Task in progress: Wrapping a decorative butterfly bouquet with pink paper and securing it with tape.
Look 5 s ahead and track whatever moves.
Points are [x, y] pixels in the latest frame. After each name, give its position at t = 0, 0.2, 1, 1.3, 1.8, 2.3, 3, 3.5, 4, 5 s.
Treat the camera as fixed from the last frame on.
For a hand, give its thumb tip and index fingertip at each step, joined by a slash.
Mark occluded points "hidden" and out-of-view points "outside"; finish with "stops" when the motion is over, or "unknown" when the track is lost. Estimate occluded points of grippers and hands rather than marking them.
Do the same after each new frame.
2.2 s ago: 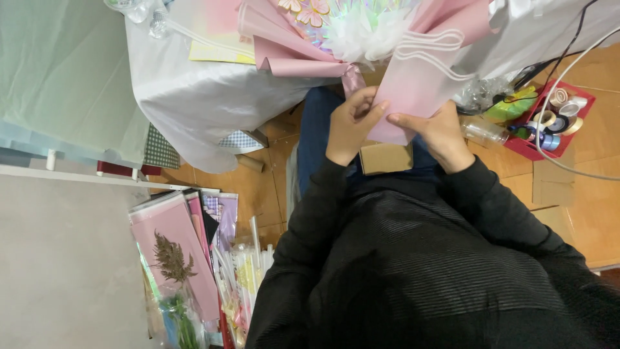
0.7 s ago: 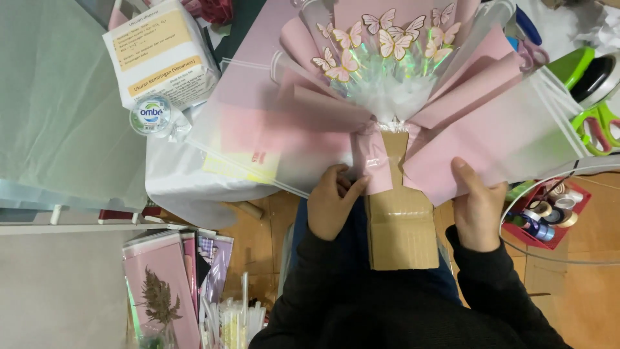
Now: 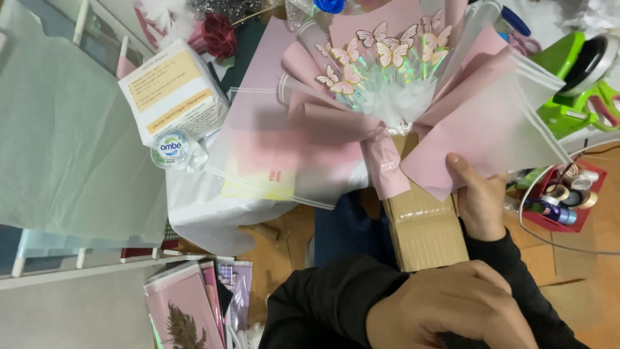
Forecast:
folded translucent pink wrapping sheet with white stripes: [484, 131] [498, 129] [469, 200] [457, 217] [464, 244] [484, 251] [471, 210] [433, 169] [423, 201] [427, 183]
pink butterfly bouquet with cardboard handle: [395, 105] [395, 105] [395, 105] [395, 105] [395, 105] [395, 105] [395, 105] [378, 81] [374, 68] [399, 77]
right hand: [453, 155]/[473, 134] [459, 157]/[479, 133] [478, 232]/[514, 183] [536, 191]/[533, 175] [496, 205]/[506, 187] [526, 212]/[550, 184] [536, 167]/[541, 149] [423, 232]/[429, 206] [431, 229]/[429, 209] [431, 222]/[433, 189]

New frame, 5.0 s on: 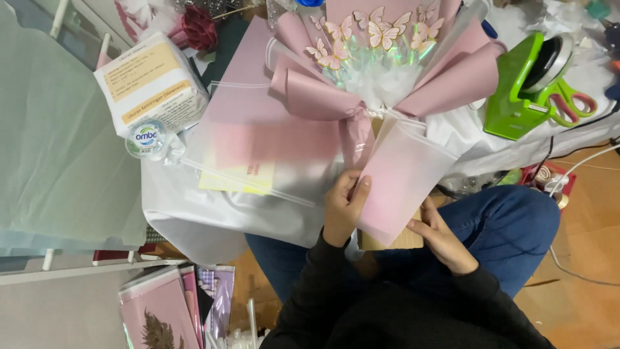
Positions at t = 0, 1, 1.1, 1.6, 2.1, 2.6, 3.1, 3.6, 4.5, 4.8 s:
folded translucent pink wrapping sheet with white stripes: [402, 179] [336, 194] [341, 202] [287, 253] [413, 173] [412, 167] [419, 177] [446, 153] [440, 148] [439, 156]
pink butterfly bouquet with cardboard handle: [380, 85] [393, 74] [394, 72] [378, 91] [386, 103] [383, 108] [383, 107] [384, 108] [378, 111] [380, 128]
left hand: [366, 180]/[369, 179] [335, 200]/[335, 198] [331, 204]/[332, 201] [306, 219]/[309, 220] [375, 178]/[373, 184] [372, 168]/[371, 175] [378, 179]/[374, 181] [387, 174]/[382, 166] [383, 155]/[382, 153] [379, 160]/[376, 156]
right hand: [408, 220]/[410, 188] [412, 205]/[414, 181] [411, 204]/[415, 181] [405, 223]/[404, 188] [436, 229]/[425, 205] [438, 153]/[438, 134] [406, 202]/[412, 190] [430, 177]/[441, 163] [407, 165]/[427, 149] [407, 171]/[426, 157]

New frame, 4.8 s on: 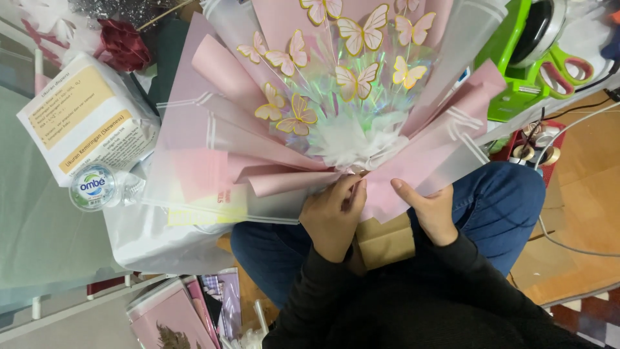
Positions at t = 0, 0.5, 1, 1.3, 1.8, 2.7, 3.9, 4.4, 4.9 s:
folded translucent pink wrapping sheet with white stripes: [426, 165] [426, 179] [427, 182] [422, 146] [420, 130] [419, 123] [451, 134] [461, 140] [486, 205]
pink butterfly bouquet with cardboard handle: [356, 141] [363, 151] [365, 151] [353, 122] [353, 109] [348, 105] [354, 108] stops
left hand: [361, 179]/[356, 178] [368, 179]/[363, 179] [365, 178]/[360, 179] [363, 154]/[355, 155] [365, 141]/[355, 144] [367, 138]/[357, 121] [381, 182]/[370, 156] [380, 182]/[383, 175] [389, 196]/[393, 189]
right hand: [393, 181]/[412, 161] [390, 195]/[409, 173] [401, 192]/[414, 175] [397, 164]/[408, 154] [400, 147]/[405, 150] [402, 142]/[409, 144] [433, 166]/[440, 162] [434, 179]/[456, 177] [416, 199]/[438, 157]

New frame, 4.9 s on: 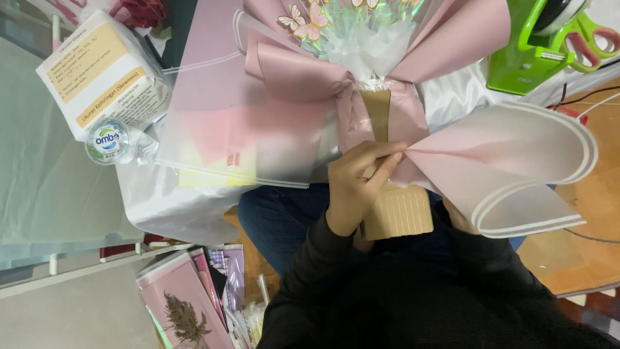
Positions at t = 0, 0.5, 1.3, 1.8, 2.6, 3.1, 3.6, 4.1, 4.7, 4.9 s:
folded translucent pink wrapping sheet with white stripes: [499, 165] [490, 184] [497, 174] [495, 171] [478, 164] [495, 154] [497, 136] [492, 126] [480, 126] [474, 119]
left hand: [400, 153]/[404, 145] [394, 152]/[399, 145] [395, 153]/[398, 150] [393, 154]/[397, 150] [396, 152]/[397, 153] [400, 158]/[403, 156] [399, 166]/[406, 162] [406, 169]/[406, 159] [388, 158]/[410, 155] [382, 159]/[402, 151]
right hand: [426, 163]/[453, 120] [428, 167]/[432, 141] [409, 155]/[421, 154] [404, 166]/[416, 162] [397, 159]/[421, 149] [401, 168]/[423, 152] [403, 170]/[418, 161] [410, 172]/[423, 146] [452, 161]/[475, 122] [459, 147]/[460, 125]

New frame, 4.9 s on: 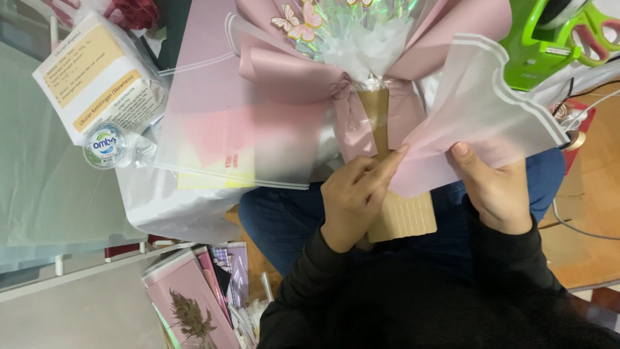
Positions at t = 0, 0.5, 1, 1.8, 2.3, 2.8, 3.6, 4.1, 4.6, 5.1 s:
folded translucent pink wrapping sheet with white stripes: [475, 116] [470, 119] [469, 120] [460, 124] [465, 123] [467, 116] [451, 131] [462, 115] [503, 106] [504, 139]
left hand: [381, 158]/[401, 151] [373, 156]/[407, 150] [382, 162]/[410, 155] [372, 153]/[400, 146] [374, 157]/[409, 146] [371, 149]/[399, 130] [366, 145]/[377, 140] [375, 147]/[385, 139] [406, 159]/[405, 147] [406, 157]/[405, 149]
right hand: [460, 145]/[460, 122] [459, 145]/[465, 105] [459, 145]/[460, 112] [425, 158]/[430, 126] [429, 151]/[434, 128] [428, 158]/[437, 136] [537, 160]/[514, 135] [560, 165]/[552, 128] [423, 159]/[445, 141] [425, 155]/[442, 139]

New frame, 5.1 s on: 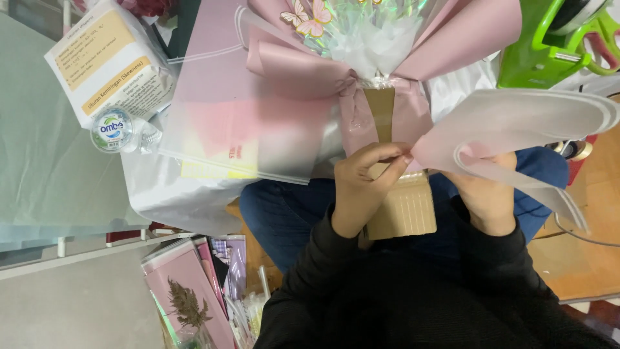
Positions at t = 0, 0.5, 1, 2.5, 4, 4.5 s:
folded translucent pink wrapping sheet with white stripes: [509, 141] [530, 149] [523, 91] [489, 104] [467, 91] [497, 162]
left hand: [409, 154]/[409, 146] [429, 159]/[432, 152] [430, 164]/[431, 151] [399, 155]/[394, 165] [385, 133]/[389, 120] [407, 136]/[414, 125]
right hand: [429, 154]/[446, 139] [434, 159]/[448, 146] [430, 154]/[446, 134] [441, 162]/[453, 138] [593, 156]/[556, 101] [422, 137]/[432, 116]

